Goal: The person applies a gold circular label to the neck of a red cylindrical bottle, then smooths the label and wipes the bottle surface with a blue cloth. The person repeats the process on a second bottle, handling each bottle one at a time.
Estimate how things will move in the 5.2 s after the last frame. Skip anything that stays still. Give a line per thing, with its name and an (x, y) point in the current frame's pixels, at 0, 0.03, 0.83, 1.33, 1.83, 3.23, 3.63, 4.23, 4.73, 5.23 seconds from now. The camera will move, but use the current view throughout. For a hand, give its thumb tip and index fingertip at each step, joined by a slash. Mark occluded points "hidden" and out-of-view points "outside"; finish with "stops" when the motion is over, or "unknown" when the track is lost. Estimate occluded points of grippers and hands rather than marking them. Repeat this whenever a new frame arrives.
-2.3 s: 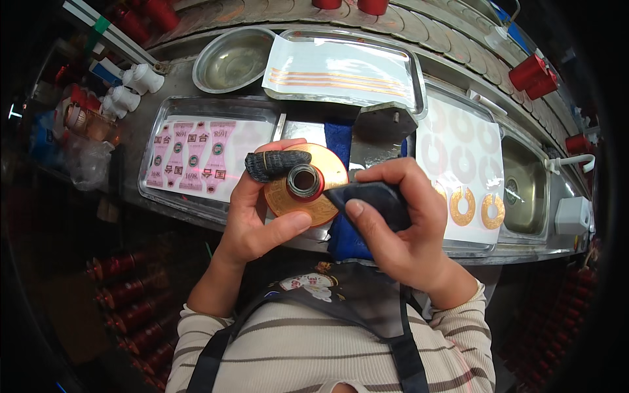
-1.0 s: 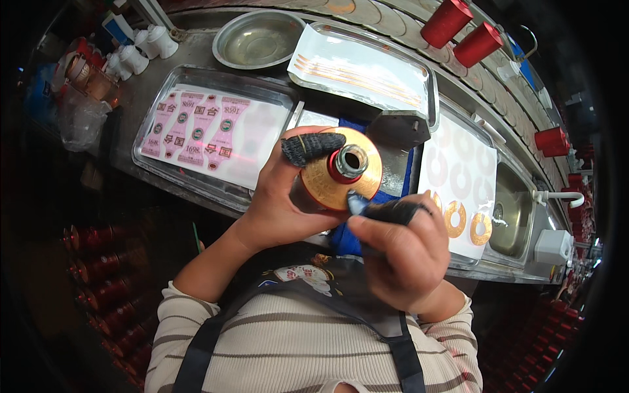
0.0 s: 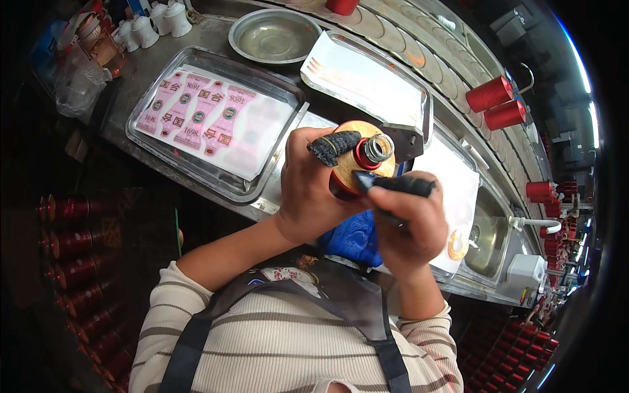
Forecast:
red bottle with gold shoulder: (358, 165) (357, 164) (358, 169) (349, 162) (347, 162) (338, 174) (344, 177) (348, 171) (344, 177) (346, 170)
dark blue scraper: (378, 189) (373, 192) (384, 198) (381, 197) (385, 198) (385, 141) (395, 200) (395, 202) (373, 109) (400, 129)
left hand: (371, 190)/(349, 136) (371, 189)/(348, 136) (371, 210)/(337, 138) (352, 210)/(328, 120) (358, 212)/(343, 145) (343, 211)/(342, 143) (340, 221)/(342, 151) (360, 207)/(340, 134) (332, 222)/(342, 132) (344, 208)/(348, 137)
right hand: (369, 214)/(363, 199) (371, 210)/(366, 193) (367, 206)/(375, 192) (371, 205)/(378, 190) (370, 206)/(378, 191) (368, 138)/(375, 128) (385, 193)/(396, 180) (384, 191)/(394, 178) (356, 121)/(359, 101) (387, 123)/(393, 108)

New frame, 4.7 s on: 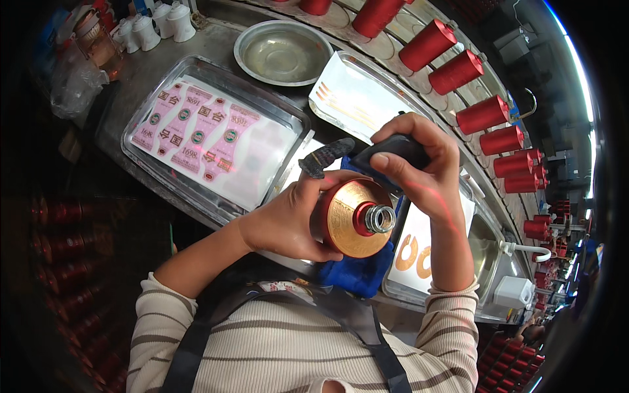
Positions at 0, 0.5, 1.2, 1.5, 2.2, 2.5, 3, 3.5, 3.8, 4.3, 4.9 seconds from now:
red bottle with gold shoulder: (351, 216) (356, 211) (352, 200) (362, 191) (385, 240) stops
dark blue scraper: (391, 157) (413, 173) (351, 267) (403, 265) (394, 262) (391, 276) (408, 271) (406, 278) (407, 276) (404, 282) (397, 289)
pink-backed brand label decal: (229, 138) (229, 138) (229, 138) (229, 138) (229, 138) (229, 138) (231, 138) (269, 148) (276, 141) (286, 130) (415, 278)
left hand: (335, 259)/(354, 171) (348, 246)/(361, 179) (358, 224)/(341, 170) (371, 209)/(331, 139) (405, 237)/(378, 195) (408, 237)/(376, 185) (229, 153)/(235, 126) (262, 157)/(268, 122) (271, 146)/(280, 131) (283, 119)/(277, 112) (379, 270)/(409, 236)
right hand: (373, 169)/(378, 147) (400, 167)/(407, 151) (352, 265)/(352, 260) (397, 259)/(406, 247) (382, 257)/(387, 229) (389, 257)/(391, 232) (415, 245)/(415, 226) (410, 245)/(411, 228) (412, 247)/(413, 230) (409, 249)/(412, 230) (404, 256)/(407, 237)

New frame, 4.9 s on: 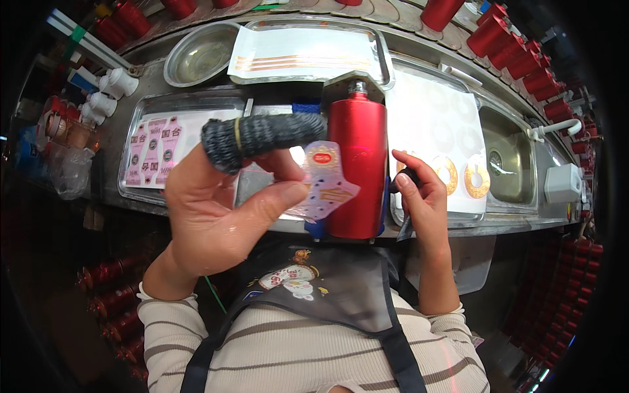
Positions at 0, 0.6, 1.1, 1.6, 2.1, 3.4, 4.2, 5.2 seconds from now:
dark blue scraper: (406, 218) (394, 203) hidden hidden hidden hidden hidden hidden
pink-backed brand label decal: (322, 183) (361, 170) (364, 175) (365, 170) (359, 168) stops
left hand: (298, 192)/(295, 136) (346, 123)/(342, 103) (362, 193)/(374, 155) (349, 202)/(320, 125) (352, 217)/(342, 138) (353, 223)/(350, 144) (349, 215)/(346, 141) (341, 219)/(338, 142)
right hand: (396, 177)/(393, 154) (363, 202)/(390, 147) (357, 216)/(369, 156) (366, 212)/(381, 148) (364, 209)/(375, 146) (364, 204)/(372, 137) (365, 194)/(373, 132) (372, 226)/(387, 149)

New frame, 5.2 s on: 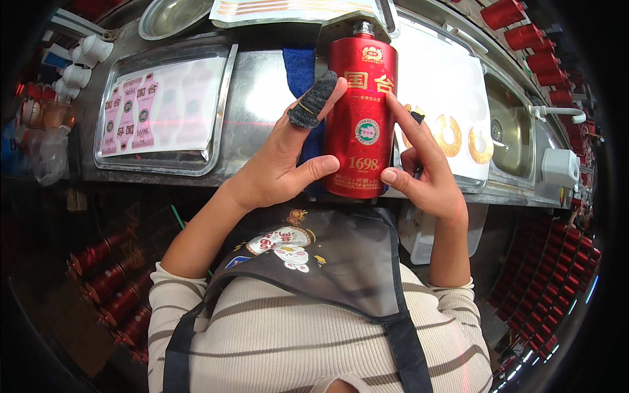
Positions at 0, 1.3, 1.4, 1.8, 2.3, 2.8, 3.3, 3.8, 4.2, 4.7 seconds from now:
dark blue scraper: hidden (441, 125) (432, 132) (409, 25) (388, 91) (379, 117) (386, 189) (388, 190) (406, 173) (400, 105)
left hand: (342, 175)/(339, 86) (360, 198)/(328, 90) (356, 195)/(324, 90) (360, 198)/(325, 94) (366, 195)/(325, 91) (322, 205)/(316, 117) (336, 195)/(344, 141) (342, 209)/(333, 181) (343, 194)/(330, 145) (361, 146)/(349, 109)
right hand: (377, 184)/(393, 99) (451, 109)/(441, 92) (430, 133)/(446, 91) (396, 21)/(398, 3) (382, 75)/(372, 51) (364, 117)/(358, 96) (375, 183)/(393, 164) (384, 180)/(398, 171) (402, 156)/(418, 152) (395, 86)/(407, 83)

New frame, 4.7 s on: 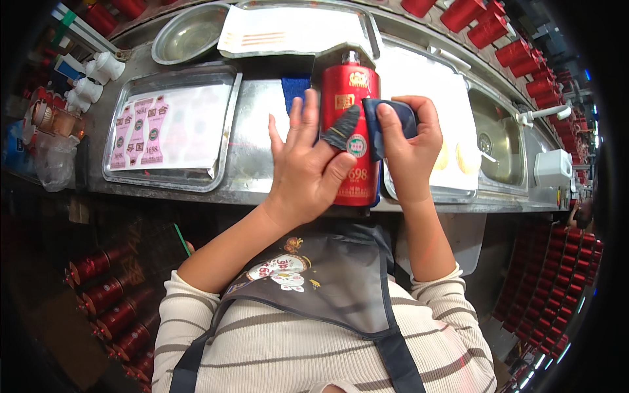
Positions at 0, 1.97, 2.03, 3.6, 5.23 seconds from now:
dark blue scraper: (388, 124) (395, 199) (371, 212) (382, 210) (415, 137)
pink-backed brand label decal: (357, 136) (369, 135) (374, 138) (350, 135) (352, 133)
left hand: (354, 161)/(344, 131) (340, 193)/(338, 156) (339, 193)/(340, 157) (325, 202)/(317, 151) (228, 44)/(216, 31)
right hand: (383, 107)/(394, 104) (367, 209)/(378, 196) (359, 212)/(369, 199) (367, 209)/(378, 196) (421, 128)/(422, 122)

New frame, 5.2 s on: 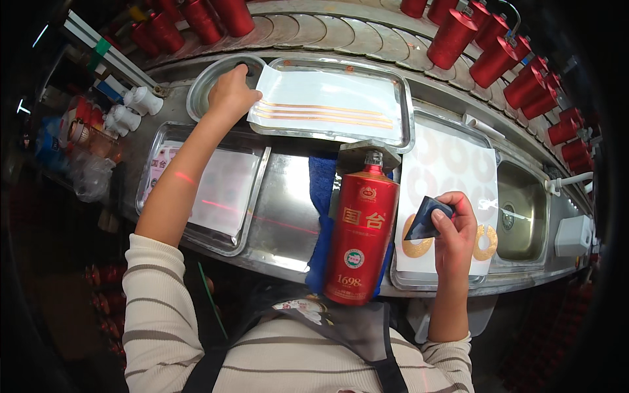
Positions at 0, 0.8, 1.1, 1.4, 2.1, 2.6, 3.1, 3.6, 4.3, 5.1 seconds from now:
dark blue scraper: (428, 219) (479, 243) (422, 289) (406, 279) (403, 277) (404, 278) hidden hidden hidden hidden
thin gold strip decal: (322, 118) (428, 184) (359, 280) (349, 269) (351, 268) (352, 274) stops
left hand: (257, 96)/(245, 80) (392, 165)/(389, 127) (327, 264)/(318, 215) (317, 255)/(306, 214) (322, 260)/(312, 210) (342, 276)/(336, 219) (340, 265)/(332, 210) (340, 266)/(332, 210) (330, 256)/(328, 211) (338, 268)/(332, 215)
right hand: (434, 211)/(437, 202) (455, 197)/(460, 197) (397, 283)/(401, 284) (380, 272)/(384, 276) (378, 269)/(383, 272) (380, 269)/(386, 269) (371, 268)/(385, 269) (371, 268)/(385, 269) (378, 267)/(386, 269) (371, 270)/(387, 269)

